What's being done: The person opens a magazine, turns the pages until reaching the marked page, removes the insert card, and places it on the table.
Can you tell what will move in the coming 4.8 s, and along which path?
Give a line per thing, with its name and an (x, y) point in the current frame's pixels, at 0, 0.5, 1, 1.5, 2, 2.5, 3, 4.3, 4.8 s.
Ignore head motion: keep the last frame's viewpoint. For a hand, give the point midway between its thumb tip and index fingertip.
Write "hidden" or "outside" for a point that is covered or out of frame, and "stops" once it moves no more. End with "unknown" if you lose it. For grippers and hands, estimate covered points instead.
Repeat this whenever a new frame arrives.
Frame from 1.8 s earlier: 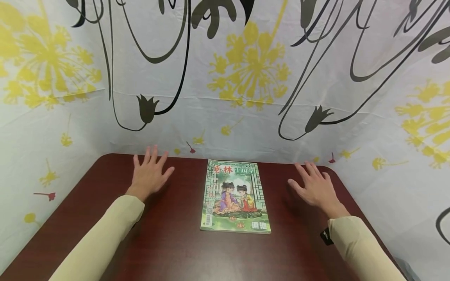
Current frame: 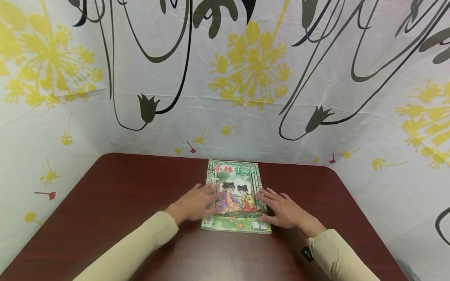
left hand: (227, 201) (232, 214) (231, 221) (231, 222) (231, 223) (232, 221) (230, 222) (237, 215) (234, 210)
right hand: (260, 207) (260, 215) (260, 219) (261, 219) (263, 217) (264, 213) (264, 208) (262, 211) (264, 218)

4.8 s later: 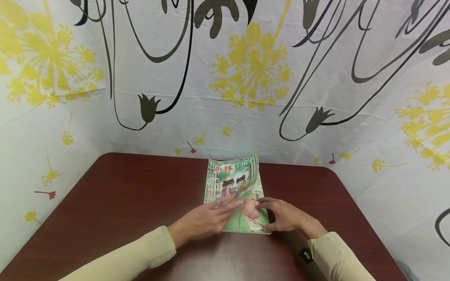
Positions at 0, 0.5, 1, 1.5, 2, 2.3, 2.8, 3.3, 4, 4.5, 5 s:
illustrated magazine with green cover: (235, 195) (234, 195) (230, 194) (223, 194) (218, 194) stops
left hand: (234, 210) (222, 203) (216, 203) (213, 201) (210, 205) (217, 203) (215, 204) (216, 204) (225, 208) (230, 218) (229, 216)

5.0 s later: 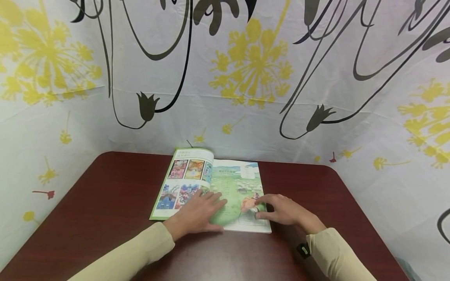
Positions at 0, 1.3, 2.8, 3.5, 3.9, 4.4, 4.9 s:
left hand: (229, 215) (228, 205) (210, 210) (218, 208) (225, 209) (226, 214) (223, 209)
right hand: (259, 210) (262, 215) (263, 218) (263, 217) (261, 215) (258, 211) (262, 198)

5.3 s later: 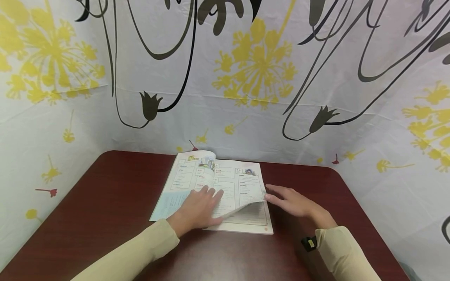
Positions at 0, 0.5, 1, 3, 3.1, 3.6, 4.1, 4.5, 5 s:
left hand: (227, 204) (233, 202) (229, 208) (221, 202) (225, 202) (236, 205) (238, 211) (237, 210) (236, 206)
right hand: (271, 191) (269, 203) (263, 216) unknown

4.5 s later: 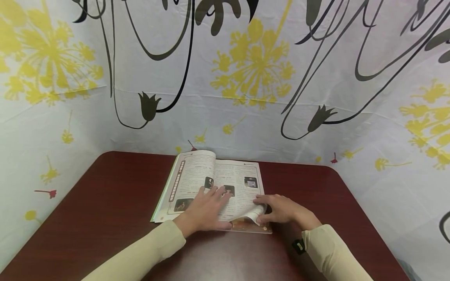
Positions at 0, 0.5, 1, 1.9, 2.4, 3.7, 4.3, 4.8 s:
left hand: (236, 209) (235, 205) (236, 197) (227, 205) (225, 204) (216, 203) (212, 204) (222, 197)
right hand: (259, 212) (266, 207) (270, 207) (263, 217) stops

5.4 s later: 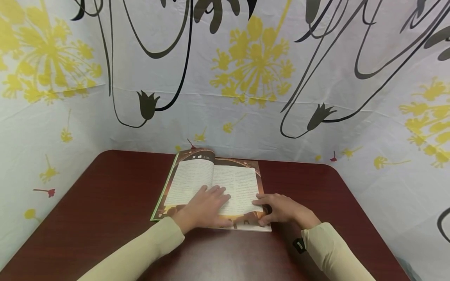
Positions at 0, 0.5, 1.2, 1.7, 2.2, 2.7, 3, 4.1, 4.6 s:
left hand: (235, 210) (234, 211) (231, 203) (235, 197) (235, 196) (225, 200) (222, 202) (219, 202) (218, 200)
right hand: (260, 214) (259, 211) (265, 197) (267, 200) (263, 210) stops

